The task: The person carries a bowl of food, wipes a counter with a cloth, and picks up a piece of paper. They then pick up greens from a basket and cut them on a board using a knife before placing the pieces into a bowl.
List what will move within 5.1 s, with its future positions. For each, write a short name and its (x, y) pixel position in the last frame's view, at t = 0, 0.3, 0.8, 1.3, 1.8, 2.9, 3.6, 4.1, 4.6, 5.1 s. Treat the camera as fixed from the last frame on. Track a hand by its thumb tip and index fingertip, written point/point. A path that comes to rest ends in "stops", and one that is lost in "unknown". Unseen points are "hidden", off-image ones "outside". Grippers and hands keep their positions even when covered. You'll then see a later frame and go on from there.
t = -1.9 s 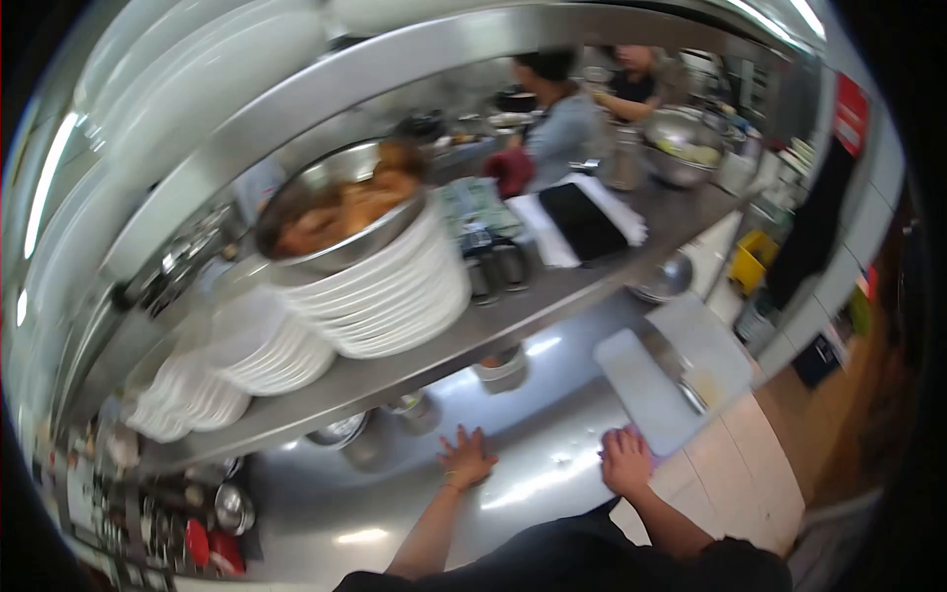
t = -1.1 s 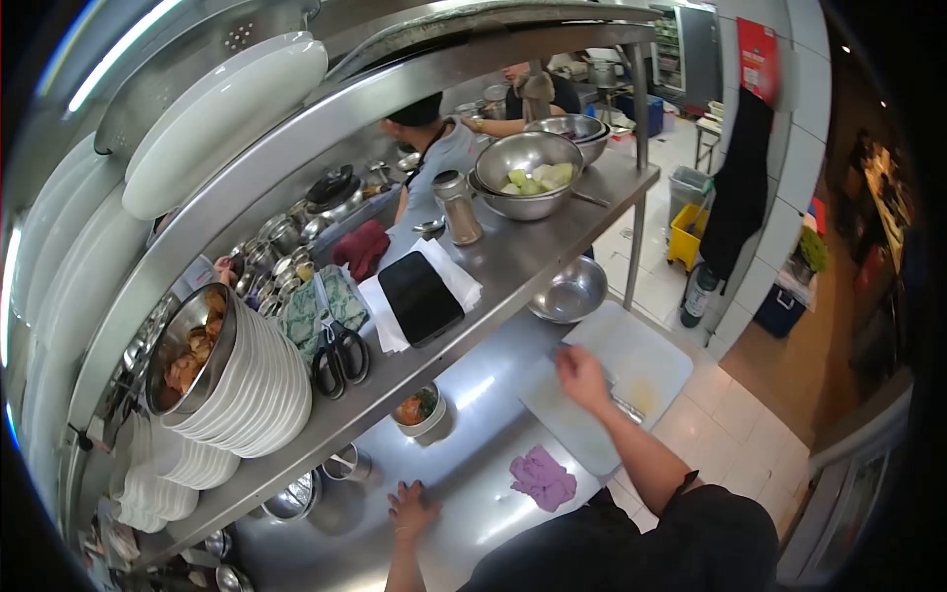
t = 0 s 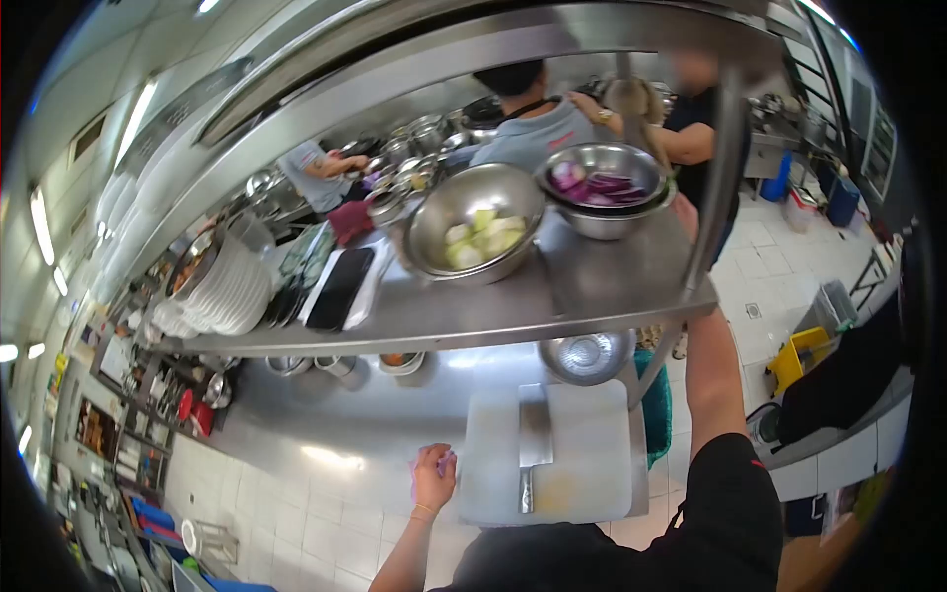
purple cloth: (440, 466) (430, 469) (430, 469) (430, 469) (430, 469) hidden hidden (373, 397) (313, 425) (366, 437)
long brown towel: (636, 112) (691, 332) (679, 366) (642, 372) (619, 372) hidden hidden hidden hidden hidden
left hand: (453, 456)/(448, 444) (562, 372)/(565, 359) (646, 296)/(647, 294) (648, 322)/(637, 314) (597, 395)/(591, 387) (483, 321)/(482, 321) (468, 338)/(467, 335) (375, 409)/(372, 387) (321, 419)/(306, 415) (373, 440)/(357, 426)
right hand: (680, 213)/(669, 216) (686, 263)/(672, 270) (663, 330)/(658, 331) (674, 263)/(668, 258) (667, 272)/(667, 259) (655, 334)/(680, 327) (660, 340)/(684, 333) (658, 335)/(683, 327) (657, 337)/(678, 327) (655, 335)/(675, 324)

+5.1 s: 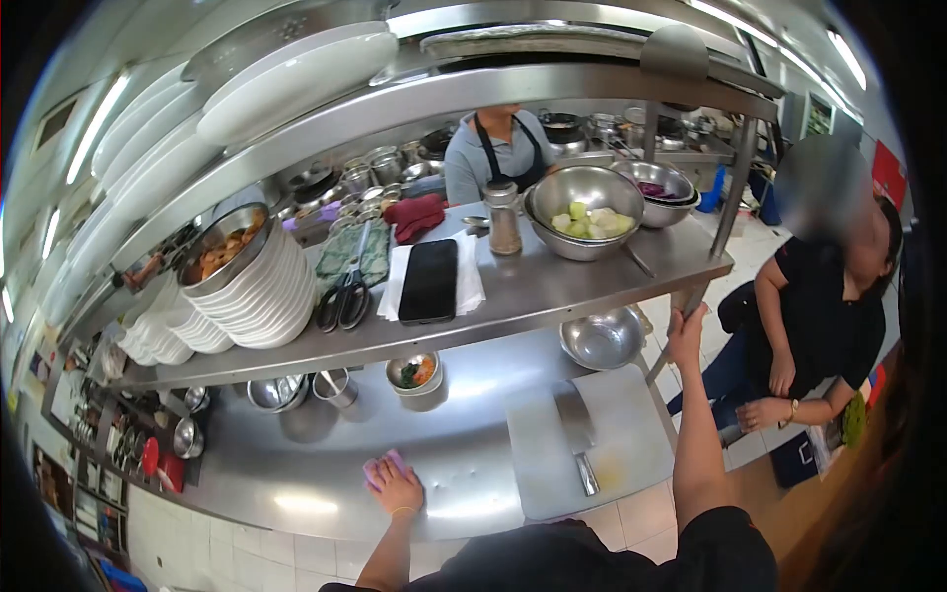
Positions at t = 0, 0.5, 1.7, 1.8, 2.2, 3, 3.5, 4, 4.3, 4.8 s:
purple cloth: (385, 469) (400, 473) (436, 486) (436, 486) (426, 475) (516, 473) (514, 474) stops
small empty steel bowl: hidden (240, 402) (231, 403) (234, 404) (234, 415) (343, 473) stops
left hand: (407, 467)/(383, 456) (420, 473)/(400, 460) (239, 417)/(244, 424) (236, 414)/(241, 422) (237, 427)/(238, 428) (279, 464)/(268, 455) stops
right hand: (675, 308)/(688, 297) (675, 301)/(685, 300) (680, 333)/(692, 325) (612, 365)/(617, 355) (378, 485)/(385, 465) (474, 486)/(481, 461) stops

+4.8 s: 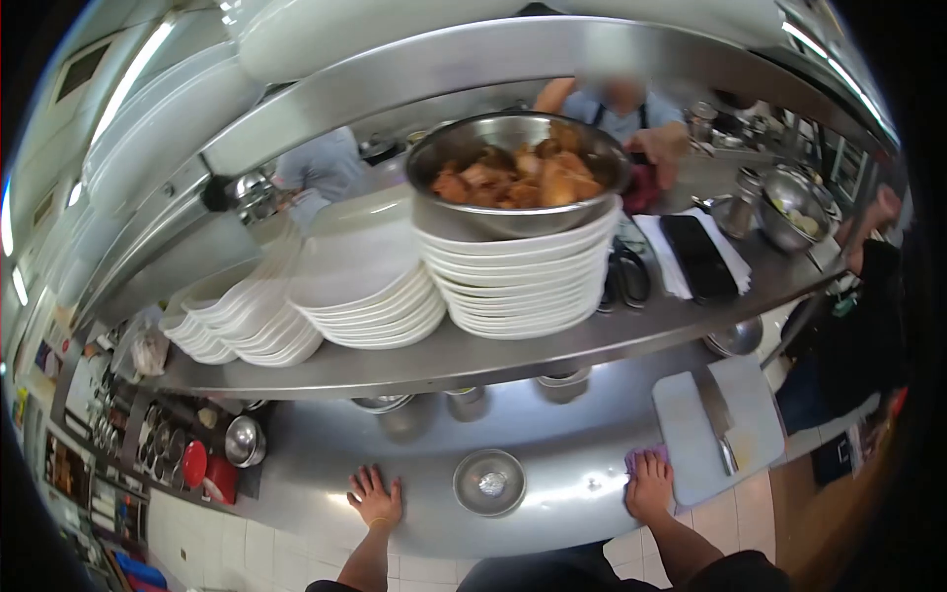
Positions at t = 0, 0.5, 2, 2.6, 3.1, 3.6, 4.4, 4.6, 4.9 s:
purple cloth: (647, 463) (645, 462) (647, 463) (646, 466) (658, 491) stops
small empty steel bowl: (490, 482) (490, 482) (490, 482) (490, 483) (605, 549) outside hidden hidden hidden
right hand: (633, 476)/(642, 451) (633, 476)/(641, 451) (635, 477)/(643, 452) (635, 476)/(644, 453) (624, 551)/(628, 543) outside unknown

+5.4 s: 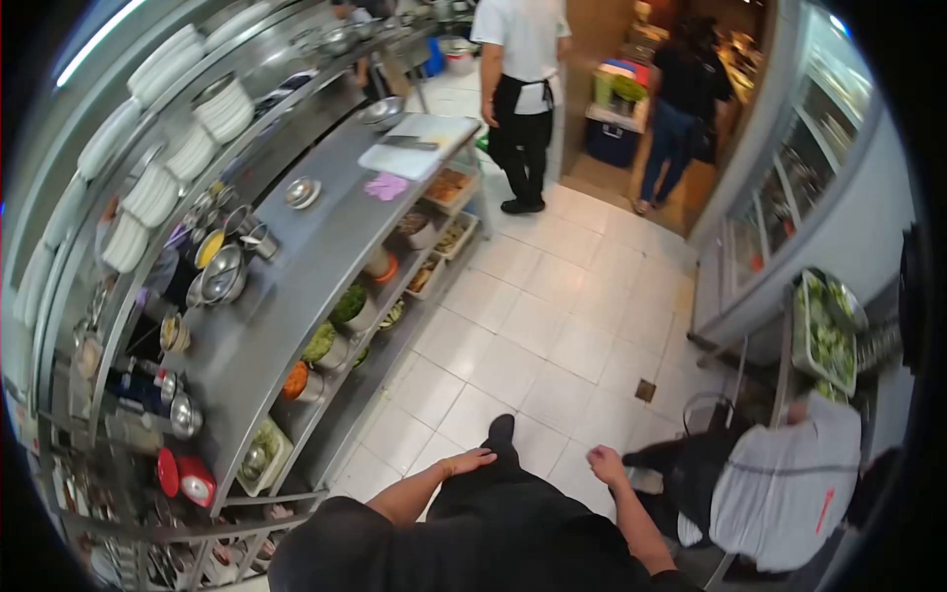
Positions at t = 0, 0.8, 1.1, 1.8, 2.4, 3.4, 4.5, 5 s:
long brown towel: (392, 71) (392, 71) (392, 71) (392, 71) (375, 61) hidden (381, 55) (381, 55)
left hand: (493, 452)/(489, 453) (396, 191)/(393, 191) (391, 197)/(386, 198) (438, 55)/(429, 54) (378, 67)/(382, 75) (412, 82)/(416, 85) (412, 108)/(419, 112) (398, 97)/(396, 104)
right hand: (590, 453)/(588, 452) (605, 367)/(610, 371) (601, 259)/(607, 263) (537, 156)/(543, 160) (493, 101)/(496, 103) (388, 52)/(385, 57) (411, 46)/(413, 46) (416, 52)/(419, 53)

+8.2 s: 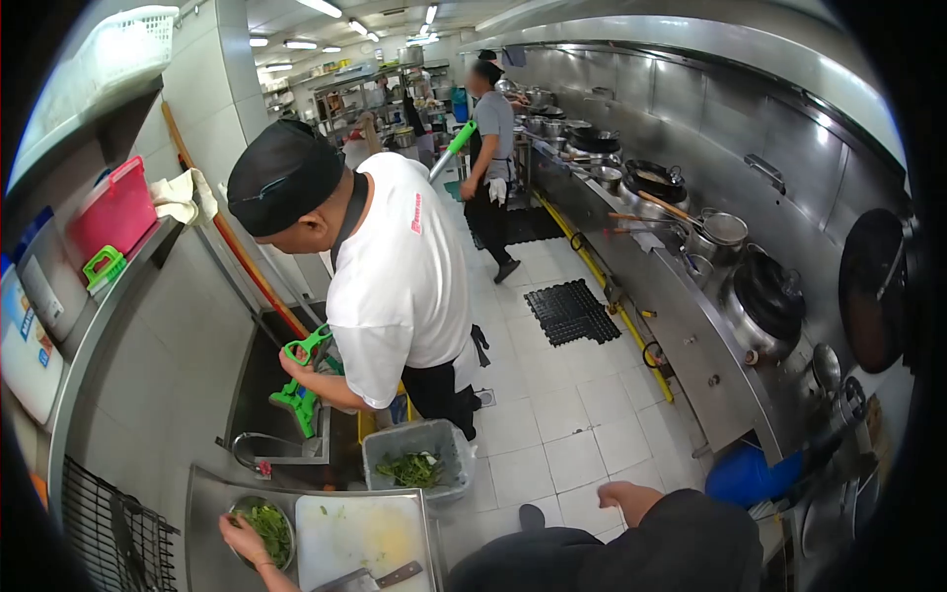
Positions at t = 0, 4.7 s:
right hand: (597, 503)/(600, 498) outside

